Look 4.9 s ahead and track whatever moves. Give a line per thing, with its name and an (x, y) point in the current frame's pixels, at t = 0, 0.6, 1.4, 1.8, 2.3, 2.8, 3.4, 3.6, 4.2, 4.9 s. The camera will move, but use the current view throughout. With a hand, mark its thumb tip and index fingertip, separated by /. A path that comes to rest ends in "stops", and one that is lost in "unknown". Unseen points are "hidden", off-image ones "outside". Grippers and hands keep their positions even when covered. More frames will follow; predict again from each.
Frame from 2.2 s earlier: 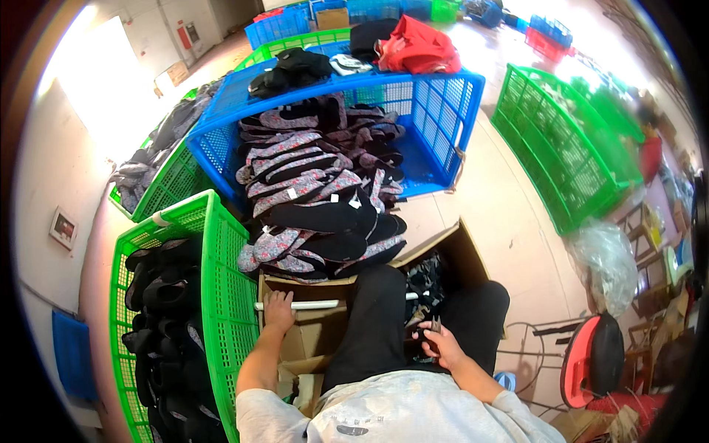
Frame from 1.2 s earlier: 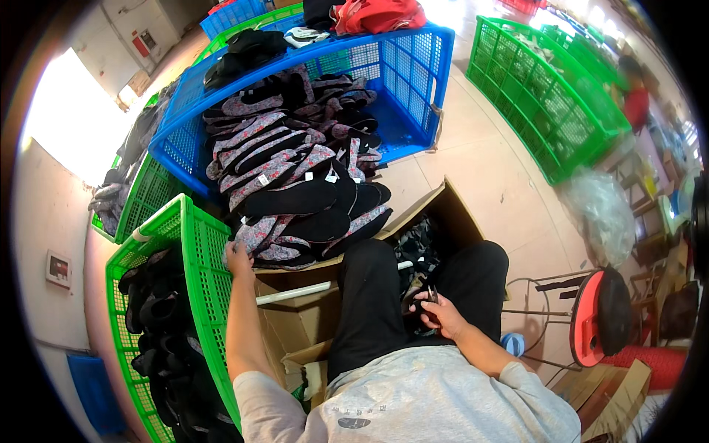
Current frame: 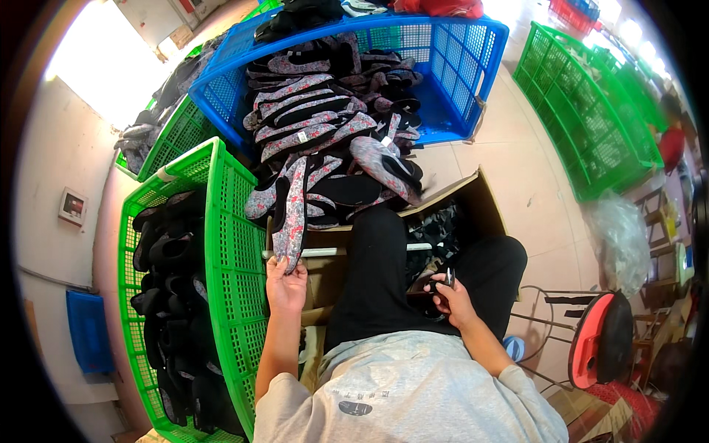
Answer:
metal thread snips: (449, 279) (445, 278) (457, 275) (441, 277) (444, 280) (443, 278) (449, 280) (441, 290) (443, 273) (468, 252)
floral and black shoe upper: (291, 213) (315, 180) (323, 179) stops
floral and black shoe upper: (384, 167) (384, 167) (392, 244) (373, 297) (386, 304) (387, 304) (391, 304) stops
left hand: (284, 260)/(278, 257) (361, 192)/(357, 167) (334, 247)/(333, 224) (315, 324)/(314, 304) (414, 290)/(420, 275) (420, 283)/(419, 277) (427, 266)/(422, 270) (427, 267)/(420, 270) (422, 269)/(417, 270) (419, 270)/(416, 270)
right hand: (438, 285)/(435, 278) (437, 286)/(433, 278) (448, 274)/(442, 265) (432, 284)/(428, 274) (429, 285)/(428, 271) (427, 284)/(426, 268) (454, 284)/(446, 285) (447, 291)/(440, 293) (429, 280)/(429, 281) (453, 254)/(453, 259)

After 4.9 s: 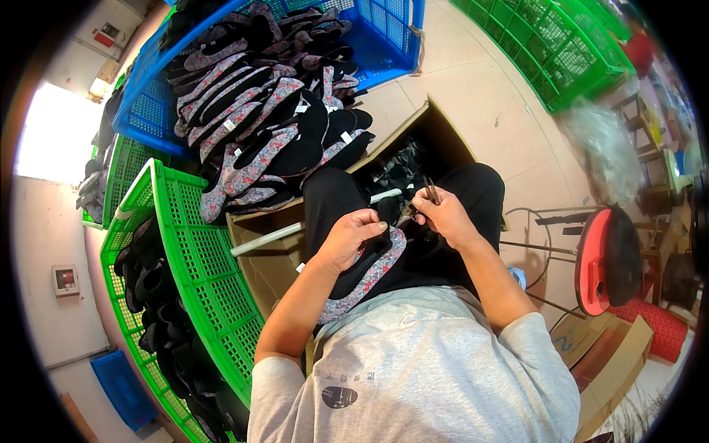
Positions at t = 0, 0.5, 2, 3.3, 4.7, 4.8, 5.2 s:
metal thread snips: (431, 193) (404, 219) (411, 204) (395, 228) stops
left hand: (381, 225)/(378, 226) (381, 225)/(383, 222) (386, 228)/(385, 233) (394, 214)/(391, 222) (396, 214)/(393, 221) (396, 213)/(393, 220) (393, 208)/(393, 217)
right hand: (414, 199)/(416, 204) (398, 235)/(390, 234) (416, 208)/(413, 213) (400, 230)/(405, 236) stops

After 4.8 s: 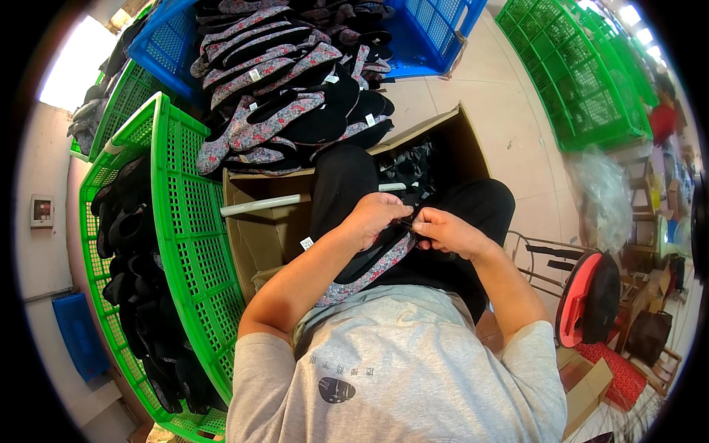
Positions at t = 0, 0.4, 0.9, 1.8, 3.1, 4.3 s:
left hand: (411, 208)/(406, 215) (409, 202)/(406, 212) (399, 243)/(404, 230) (396, 219)/(395, 219) (389, 202)/(391, 197) (381, 222)/(392, 215)
right hand: (414, 226)/(420, 232) (417, 224)/(420, 231) (418, 223)/(418, 230) (421, 234)/(421, 237) (427, 220)/(424, 223) (397, 245)/(400, 233)

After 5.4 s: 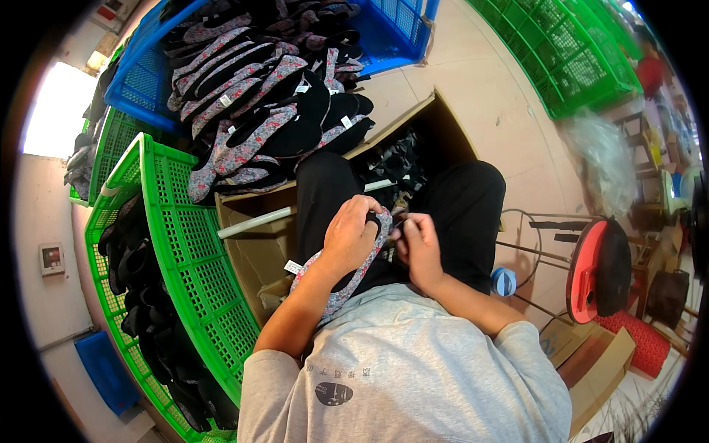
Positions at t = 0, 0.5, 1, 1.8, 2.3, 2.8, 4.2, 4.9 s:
metal thread snips: (399, 225) (402, 203) (409, 169) (396, 216) (390, 235) stops
floral and black shoe upper: (352, 269) (358, 246) (383, 222) (379, 256) (379, 282) (386, 282) (350, 260) (349, 252)
left hand: (367, 223)/(374, 211) (371, 207)/(365, 192) (383, 209)/(378, 195) (364, 235)/(371, 215) (370, 268)/(372, 271) (376, 274)/(394, 271) (362, 221)/(358, 212) (311, 208)/(312, 209)
right hand: (406, 223)/(402, 221) (382, 221)/(400, 189) (389, 189)/(409, 154) (396, 233)/(394, 216) (397, 266)/(385, 258) (386, 255)/(380, 255) (371, 249)/(379, 239) (371, 248)/(381, 238)

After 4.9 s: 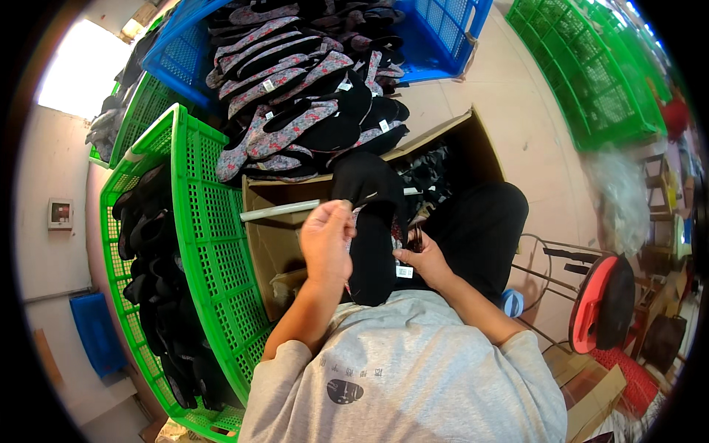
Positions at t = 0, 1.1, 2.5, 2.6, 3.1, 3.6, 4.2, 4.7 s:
metal thread snips: (417, 240) (414, 242) (424, 216) (424, 216) (426, 220) (411, 250) (413, 244) (414, 230)
floral and black shoe upper: (372, 253) (378, 243) (353, 224) (354, 223) (353, 222) (356, 221) (355, 222) (362, 231)
left hand: (345, 204)/(345, 206) (361, 232)/(360, 221) (400, 254)/(401, 245) (401, 251)/(401, 245) (396, 243)/(398, 241) (399, 240)/(402, 237) (402, 238)/(400, 236) (326, 197)/(329, 165)
right hand: (394, 252)/(404, 244) (391, 252)/(397, 244) (407, 220)/(405, 218) (407, 219)/(405, 218) (428, 227)/(420, 226) (408, 262)/(412, 247) (416, 247)/(417, 238) (386, 241)/(392, 220)

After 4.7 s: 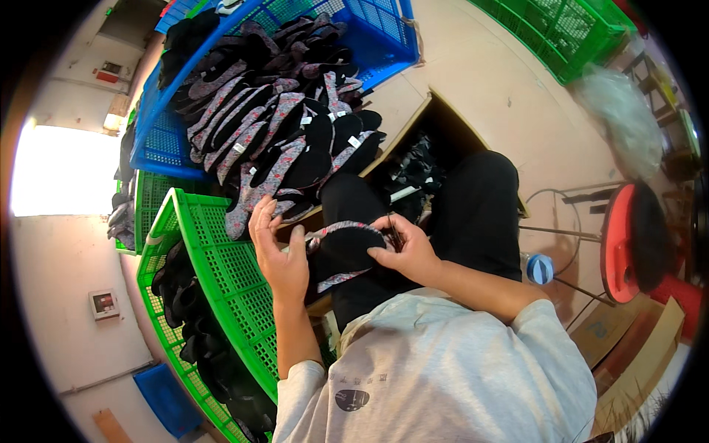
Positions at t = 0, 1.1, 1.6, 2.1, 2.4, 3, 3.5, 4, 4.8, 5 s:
metal thread snips: (394, 235) (356, 249) (354, 243) (349, 236) (350, 232) (353, 231) (374, 226) hidden hidden hidden
floral and black shoe upper: (341, 253) (322, 246) (323, 243) (322, 242) (325, 242) (328, 245) (295, 249) (313, 251) (320, 234) (326, 232)
left hand: (299, 233)/(289, 208) (329, 259)/(319, 250) (323, 259)/(318, 243) (326, 254)/(317, 242) (330, 254)/(322, 246) (336, 255)/(324, 247) (307, 252)/(289, 247) (300, 274)/(275, 258) (285, 255)/(266, 245) (282, 254)/(271, 239)
right hand: (370, 254)/(371, 232) (341, 259)/(339, 271) (336, 254)/(334, 264) (337, 249)/(333, 261) (342, 247)/(338, 261) (346, 249)/(344, 259) (357, 239)/(353, 228) (361, 256)/(351, 220) (382, 232)/(369, 216) (400, 231)/(385, 222)

